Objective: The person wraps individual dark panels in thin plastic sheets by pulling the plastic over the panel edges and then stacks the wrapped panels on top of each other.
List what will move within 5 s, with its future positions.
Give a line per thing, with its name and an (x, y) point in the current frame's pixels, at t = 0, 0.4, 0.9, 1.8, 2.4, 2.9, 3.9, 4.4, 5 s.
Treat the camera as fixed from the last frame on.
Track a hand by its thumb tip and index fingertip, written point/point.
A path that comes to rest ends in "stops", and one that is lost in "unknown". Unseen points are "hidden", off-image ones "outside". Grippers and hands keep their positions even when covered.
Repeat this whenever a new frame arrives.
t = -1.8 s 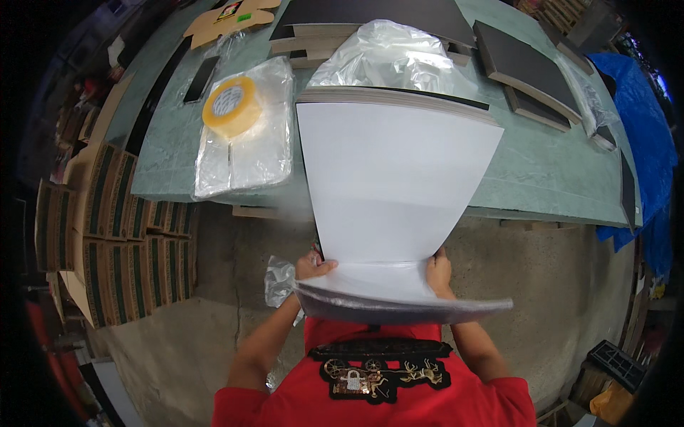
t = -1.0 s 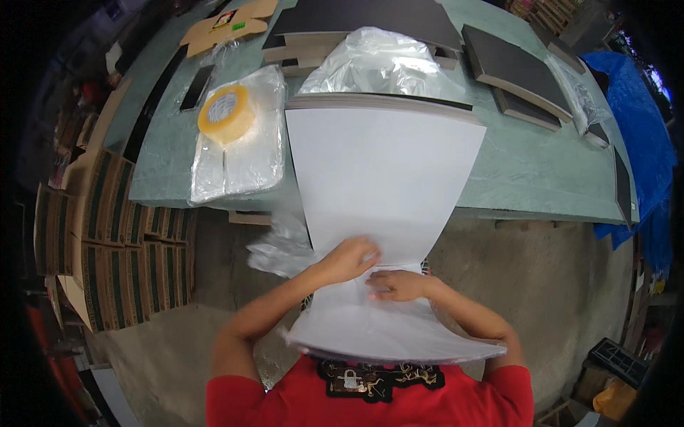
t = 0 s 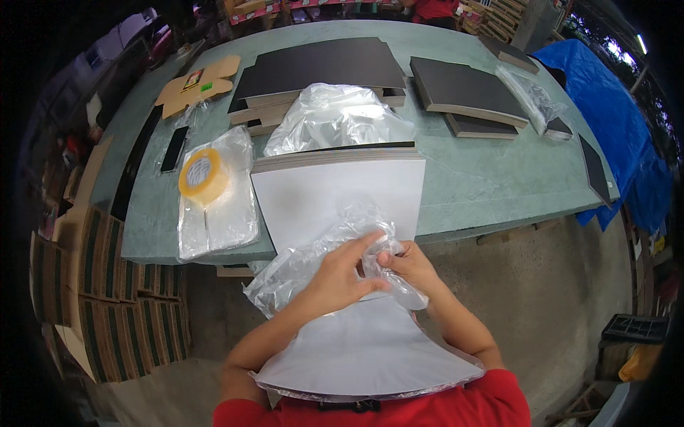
black-and-white panel: (342, 208) (342, 208) (342, 208) (342, 208) (342, 208) (342, 208) (337, 236) (374, 367) (364, 368)
clear plastic bag: (331, 262) (345, 267) (344, 271) (361, 271) (382, 305) (344, 316) (337, 195) (373, 364) (364, 368)
clear plastic bag: hidden hidden hidden hidden hidden hidden (239, 286) (240, 302) (277, 319)
left hand: (365, 265)/(363, 243) (292, 244)/(291, 242) (296, 256)/(291, 259) (342, 223)/(351, 233) (323, 326)/(333, 311) (285, 287)/(286, 279) (240, 217)/(253, 175) (285, 314)/(291, 313) (299, 309)/(295, 305)
right hand: (377, 254)/(379, 262) (400, 257)/(397, 261) (400, 259)/(395, 263) (404, 274)/(390, 275) (460, 293)/(449, 294) (448, 351)/(441, 347) (449, 199)/(423, 163) (419, 299)/(412, 296) (411, 288)/(409, 285)

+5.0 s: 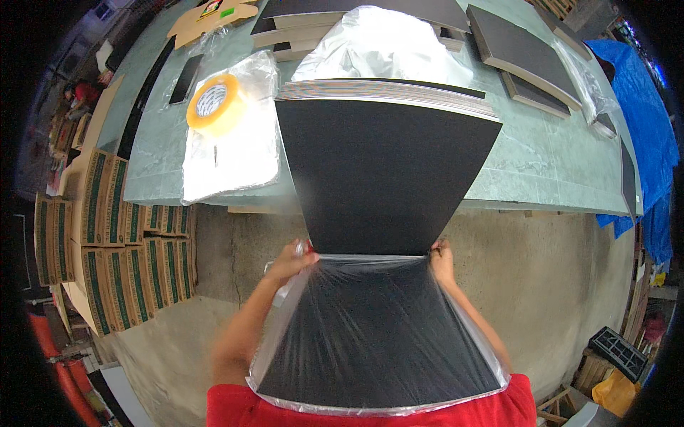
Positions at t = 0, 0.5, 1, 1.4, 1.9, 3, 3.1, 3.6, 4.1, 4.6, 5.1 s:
black-and-white panel: (376, 331) (386, 340) stops
clear plastic bag: (376, 331) (386, 340) stops
clear plastic bag: (291, 267) (282, 263) (397, 187) (369, 230) (389, 241) (336, 202) (356, 187) (386, 224) (416, 243) (397, 196) (335, 161)
clear plastic bag: hidden hidden hidden hidden hidden hidden hidden hidden hidden (252, 157) (254, 210)
left hand: (317, 259)/(312, 252) (346, 355)/(361, 343) (400, 206)/(391, 133) (357, 215)/(360, 153) (410, 237)/(390, 234) (262, 174)/(258, 175) (281, 163)/(268, 155) (403, 203)/(405, 212) (338, 286)/(321, 283) (329, 257)/(323, 245) (229, 136)/(222, 129)
right hand: (436, 250)/(435, 247) (446, 358)/(407, 361) (397, 219)/(391, 204) (426, 217)/(411, 205) (412, 206)/(403, 217) (465, 212)/(457, 228) (448, 229)/(445, 236) (425, 251)/(413, 242) (463, 283)/(461, 272) (501, 238)/(505, 230) (477, 181)/(466, 145)

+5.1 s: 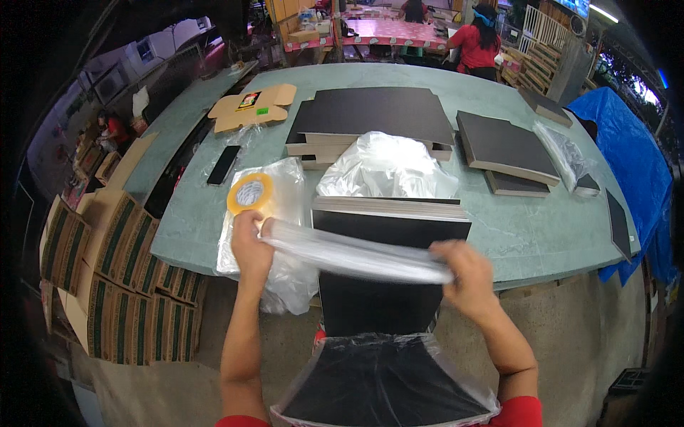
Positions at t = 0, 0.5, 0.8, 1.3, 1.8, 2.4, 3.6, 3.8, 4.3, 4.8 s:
black-and-white panel: (383, 280) (389, 309) (382, 390) (380, 409) (380, 381) (392, 384) stops
clear plastic bag: (353, 256) (389, 307) (382, 388) (380, 407) (380, 378) (392, 384) stops
clear plastic bag: (286, 286) (301, 309) (307, 318) (312, 319) (301, 338) (380, 300) (383, 315) (383, 312) (394, 307) (358, 286)
left hand: (274, 227)/(269, 220) (287, 294)/(298, 277) (316, 344)/(319, 342) (326, 346)/(322, 343) (311, 382)/(323, 377) (387, 283)/(389, 262) (387, 310)/(380, 311) (372, 306)/(364, 307) (388, 316)/(377, 315) (296, 262)/(292, 261)
right hand: (457, 267)/(446, 242) (495, 310)/(487, 292) (435, 344)/(428, 341) (476, 359)/(461, 364) (477, 404)/(444, 415) (383, 321)/(373, 305) (425, 291)/(421, 306) (410, 300)/(410, 315) (407, 299)/(411, 304) (440, 299)/(438, 303)

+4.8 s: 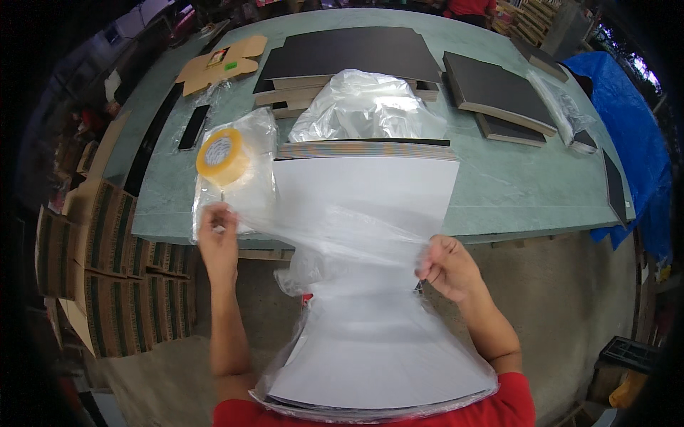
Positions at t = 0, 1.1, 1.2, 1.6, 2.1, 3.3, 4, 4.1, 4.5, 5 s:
black-and-white panel: (366, 216) (366, 216) (366, 216) (360, 230) (380, 297) (373, 344) (370, 337) (371, 336) (366, 335) (374, 334)
black-and-white panel: hidden hidden hidden hidden (372, 216) (358, 231) (375, 217) stops
stack of panels: (366, 149) (366, 149) (366, 149) (366, 149) (366, 149) (360, 168) (381, 159) stops
clear plastic bag: (331, 243) (388, 268) (376, 278) (344, 192) (379, 297) (373, 344) (371, 337) (372, 336) (367, 335) (375, 334)
clear plastic bag: hidden hidden hidden hidden hidden hidden (367, 107) (370, 109) (396, 116) (351, 30)
left hand: (262, 222)/(258, 222) (317, 316)/(322, 299) (312, 302)/(306, 291) (244, 181)/(248, 150) (284, 304)/(299, 294) (314, 292)/(306, 275) (408, 130)/(405, 119) (405, 122)/(406, 116) (386, 77)/(385, 76) (289, 12)/(291, 11)
right hand: (427, 254)/(425, 258) (454, 302)/(454, 290) (465, 297)/(463, 285) (464, 201)/(447, 168) (469, 293)/(459, 281) (414, 285)/(404, 269) (412, 291)/(412, 281) (411, 293)/(412, 282) (412, 288)/(415, 280) (402, 354)/(372, 340)

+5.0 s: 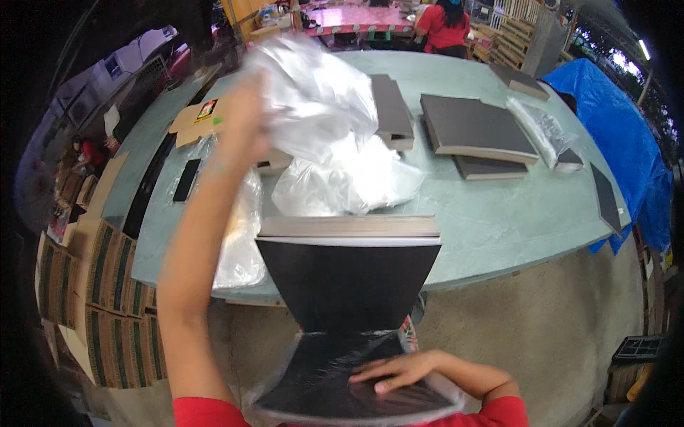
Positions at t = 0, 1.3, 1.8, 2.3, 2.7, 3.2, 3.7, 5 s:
black-and-white panel: (355, 379) (340, 402) (340, 402) (340, 402) (340, 402) (340, 402) (340, 402) hidden
black-and-white panel: (349, 285) (349, 285) (349, 285) (349, 285) (349, 285) (349, 285) (335, 290) (359, 393)
clear plastic bag: (355, 379) (340, 402) (340, 402) (340, 402) (340, 402) (340, 402) (340, 402) hidden
clear plastic bag: (312, 98) (319, 302) (300, 326) (369, 331) (363, 369) (364, 338) (325, 295) (359, 393)
clear plastic bag: hidden hidden hidden hidden hidden (290, 332) (286, 340) (263, 347)
left hand: (251, 87)/(256, 82) (309, 316)/(300, 318) (174, 320)/(174, 320) (341, 338)/(337, 340) (279, 352)/(288, 354) (290, 368)/(282, 361) (239, 279)/(253, 256) (360, 332)/(362, 324)
right hand: (381, 396)/(355, 384) (355, 314)/(350, 311) (418, 296)/(412, 307) (401, 299)/(381, 283) (388, 399)/(389, 391) (433, 302)/(425, 288) (459, 285)/(443, 256) (353, 363)/(352, 346)

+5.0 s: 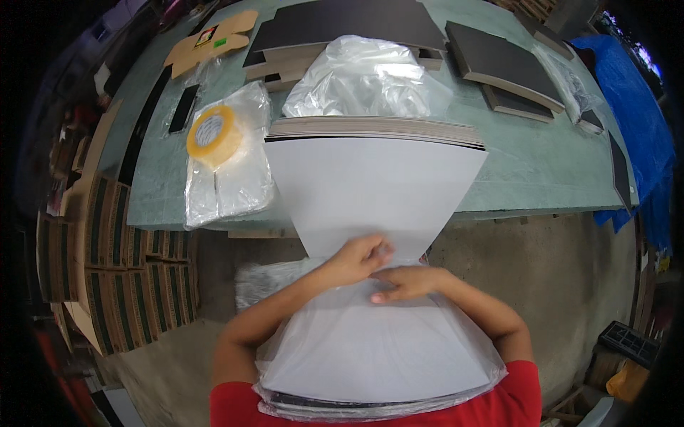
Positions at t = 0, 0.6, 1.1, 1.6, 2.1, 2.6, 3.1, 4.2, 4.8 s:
clear plastic bag: (273, 283) (363, 252) (361, 262) (356, 267) (357, 249) (353, 256) (336, 236) (394, 251) (368, 183)
left hand: (384, 264)/(385, 255) (347, 203)/(336, 225) (346, 227)/(331, 254) (334, 223)/(329, 253) (378, 283)/(365, 279) (239, 215)/(242, 222) (246, 219)/(239, 215) (320, 301)/(309, 294) (254, 187)/(262, 141)
right hand: (374, 301)/(370, 280) (400, 262)/(396, 226) (431, 211)/(448, 171) (404, 229)/(409, 225) (400, 237)/(404, 242) (413, 235)/(414, 241) (427, 236)/(421, 249) (460, 277)/(463, 260) (503, 187)/(494, 144)

